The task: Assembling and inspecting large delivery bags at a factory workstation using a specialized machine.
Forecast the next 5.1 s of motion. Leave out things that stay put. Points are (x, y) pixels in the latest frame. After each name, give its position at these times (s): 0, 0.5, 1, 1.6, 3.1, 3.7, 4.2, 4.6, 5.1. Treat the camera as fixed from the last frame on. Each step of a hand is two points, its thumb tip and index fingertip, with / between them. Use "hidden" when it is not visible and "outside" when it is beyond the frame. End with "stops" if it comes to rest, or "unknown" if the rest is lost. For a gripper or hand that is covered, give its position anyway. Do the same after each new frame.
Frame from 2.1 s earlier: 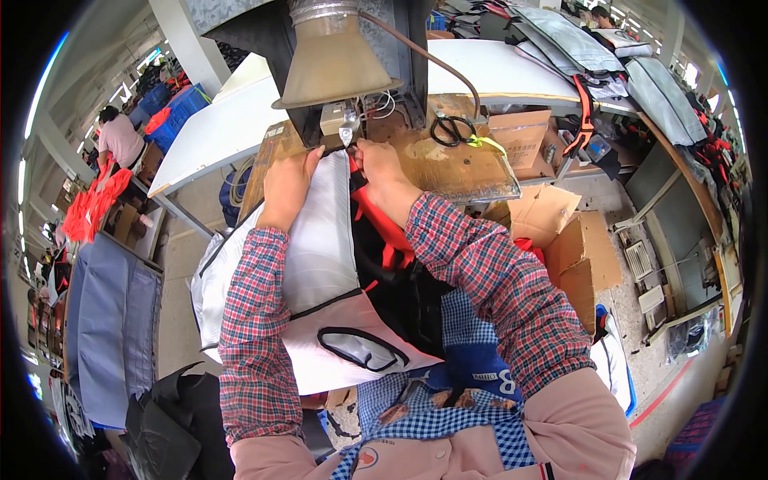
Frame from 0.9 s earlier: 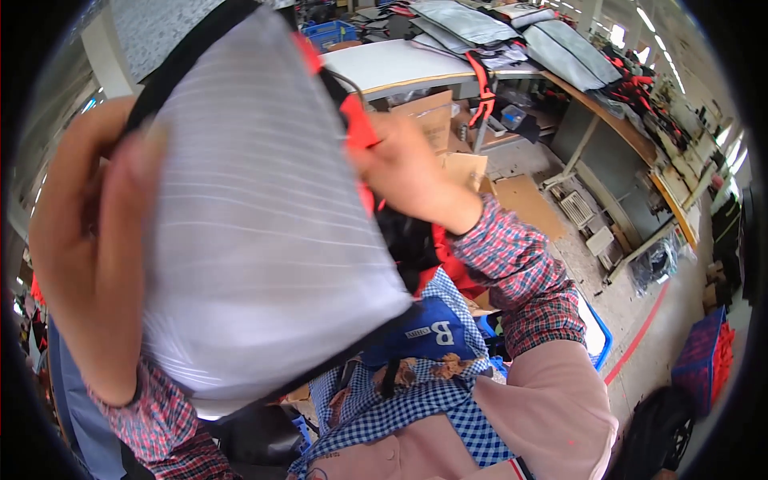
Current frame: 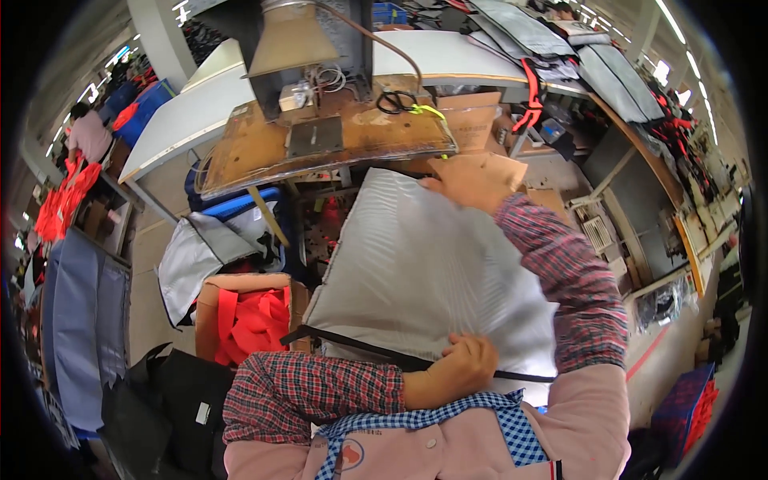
grey and white delivery bag with black trim and red straps: (426, 276) (396, 262) (389, 229) (379, 217) (380, 225) (458, 283) (512, 275) (423, 224) (417, 210)
left hand: (472, 353)/(471, 341) (289, 171)/(286, 164) (303, 119)/(310, 133) (296, 110)/(302, 116) (266, 251)/(253, 213) (507, 226)/(537, 203) (527, 132)/(524, 102) (312, 165)/(325, 159) (300, 125)/(306, 131)
right hand: (426, 181)/(439, 179) (356, 157)/(376, 165) (351, 126)/(372, 135) (340, 109)/(366, 121) (351, 114)/(373, 124) (567, 226)/(556, 217) (642, 129)/(627, 120) (404, 118)/(418, 117) (385, 118)/(397, 114)

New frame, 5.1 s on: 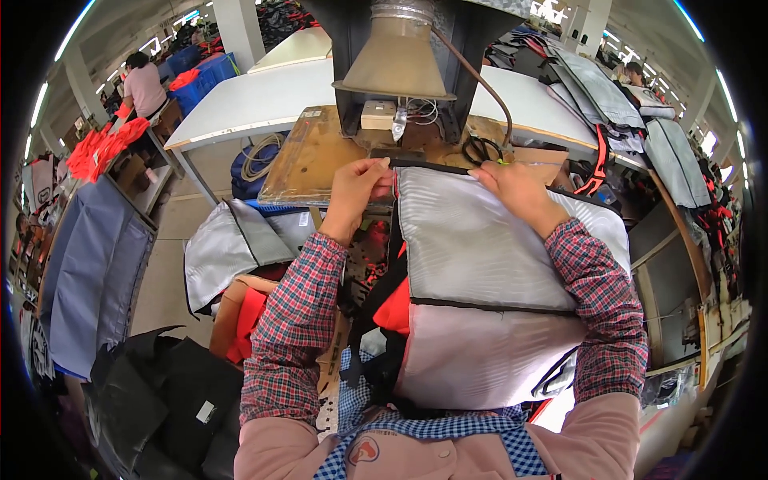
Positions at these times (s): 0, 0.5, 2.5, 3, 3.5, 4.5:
grey and white delivery bag with black trim and red straps: (486, 282) (485, 274) (525, 303) (622, 359) hidden hidden
left hand: (385, 160)/(389, 167) (391, 151)/(395, 164) (461, 234)/(467, 233) (667, 293)/(660, 272) unknown
right hand: (477, 176)/(486, 174) (475, 166)/(485, 168) (530, 202)/(535, 193) (507, 432)/(555, 414) unknown

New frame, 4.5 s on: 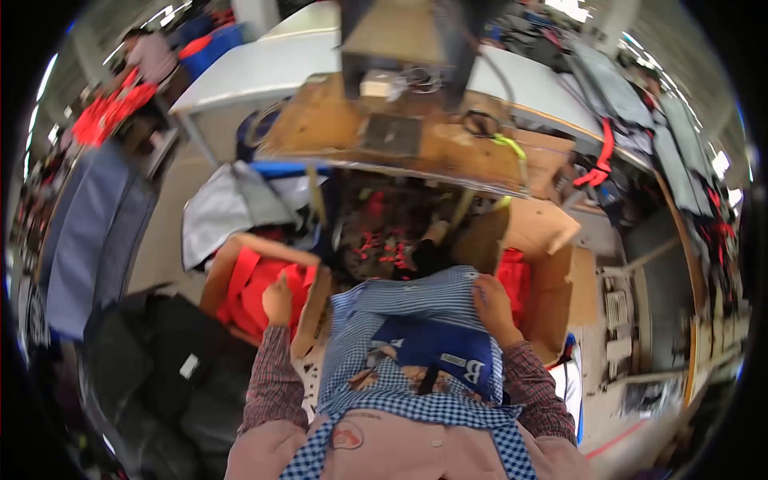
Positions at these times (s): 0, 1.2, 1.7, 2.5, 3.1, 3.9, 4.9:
grey and white delivery bag with black trim and red straps: (234, 210) (213, 225) (217, 224) (174, 220) (203, 332) (341, 328) (337, 247)
left hand: (284, 275)/(286, 295) (179, 278)/(185, 280) (181, 287)/(186, 288) (79, 153)/(83, 149) (172, 403)/(182, 412) (326, 201)/(306, 210) (343, 126)/(330, 149)
right hand: (476, 292)/(477, 281) (470, 284)/(471, 271) (473, 284)/(472, 276) (367, 280)/(366, 258) (205, 273)/(197, 278) (394, 284)/(383, 276) (378, 120)/(375, 127)

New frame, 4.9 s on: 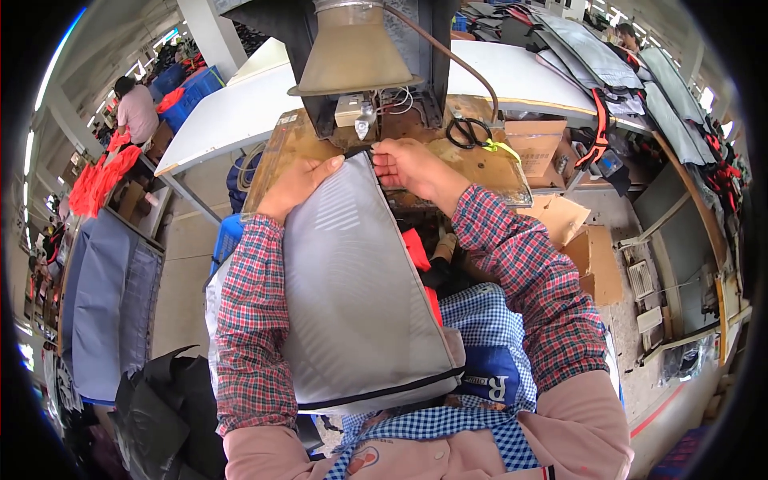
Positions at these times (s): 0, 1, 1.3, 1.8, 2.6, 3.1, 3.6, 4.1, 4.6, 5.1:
grey and white delivery bag with black trim and red straps: (354, 288) (361, 281) (359, 280) (338, 327) (269, 456) (335, 325) (343, 288) (344, 282) (347, 277) (307, 334)
left hand: (337, 159)/(329, 185) (335, 150)/(332, 174) (335, 150)/(332, 173) (283, 203)/(285, 226) unknown
right hand: (375, 146)/(373, 154) (369, 135)/(367, 141) (372, 135)/(370, 142) (412, 246)/(392, 223) (167, 379)/(193, 325) (369, 282)/(363, 268) (372, 147)/(372, 159) (369, 136)/(368, 150) (372, 134)/(369, 143) (348, 308)/(345, 237)

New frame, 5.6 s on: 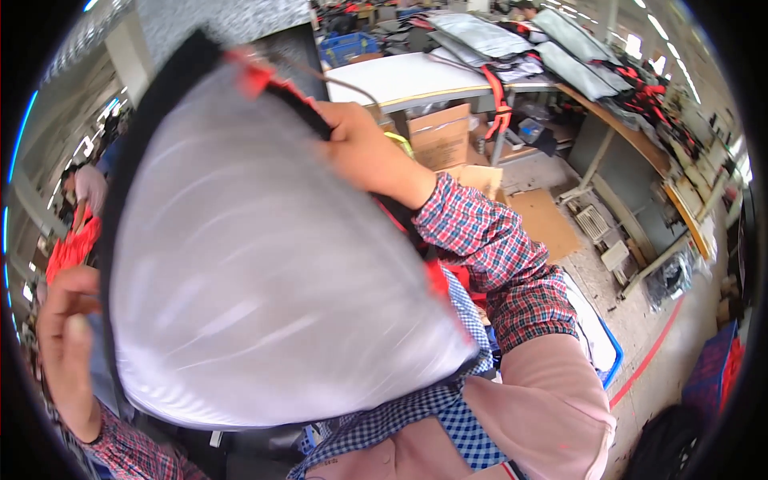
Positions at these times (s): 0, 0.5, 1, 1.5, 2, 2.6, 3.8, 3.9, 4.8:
grey and white delivery bag with black trim and red straps: (282, 258) (446, 335) (436, 318) (385, 306) (367, 259) (357, 240) (354, 236) (348, 238) (444, 275)
left hand: (80, 315)/(89, 280) (282, 288)/(280, 292) (313, 269)/(316, 265) (302, 249)/(309, 251) (272, 175)/(281, 188) (270, 157)/(274, 164) (177, 236)/(182, 243) (171, 264)/(173, 270) (428, 295)/(446, 282)
right hand: (278, 157)/(271, 126) (538, 253)/(502, 248) (546, 220)/(533, 202) (330, 223)/(353, 224) (317, 176)/(343, 176) (309, 155)/(337, 155) (312, 147)/(338, 151) (302, 150)/(329, 153) (441, 229)/(438, 202)

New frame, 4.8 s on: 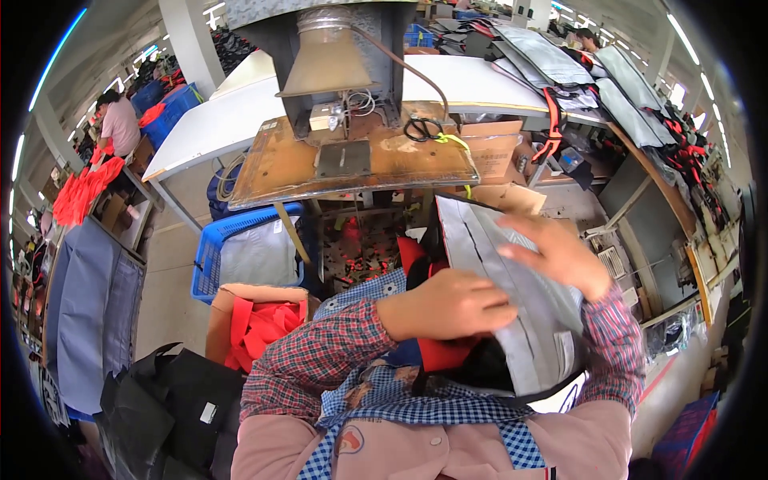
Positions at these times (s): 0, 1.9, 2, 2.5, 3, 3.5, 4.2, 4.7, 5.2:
grey and white delivery bag with black trim and red straps: (504, 300) (430, 239) (429, 239) (423, 229) (420, 224) (423, 223) (418, 228) (451, 260) (567, 284)
left hand: (486, 317)/(508, 308) (327, 148)/(334, 153) (326, 147)/(333, 152) (323, 138)/(330, 141) (322, 133)/(329, 135) (324, 132)/(331, 135) (182, 242)/(190, 238) (409, 219)/(426, 223) (551, 215)/(534, 197)
right hand: (509, 254)/(506, 225) (379, 148)/(390, 146) (379, 147)/(390, 145) (373, 138)/(386, 135) (371, 135)/(385, 131) (374, 134)/(387, 129) (374, 131)/(386, 121) (385, 161)/(397, 142) (529, 379)/(576, 346)

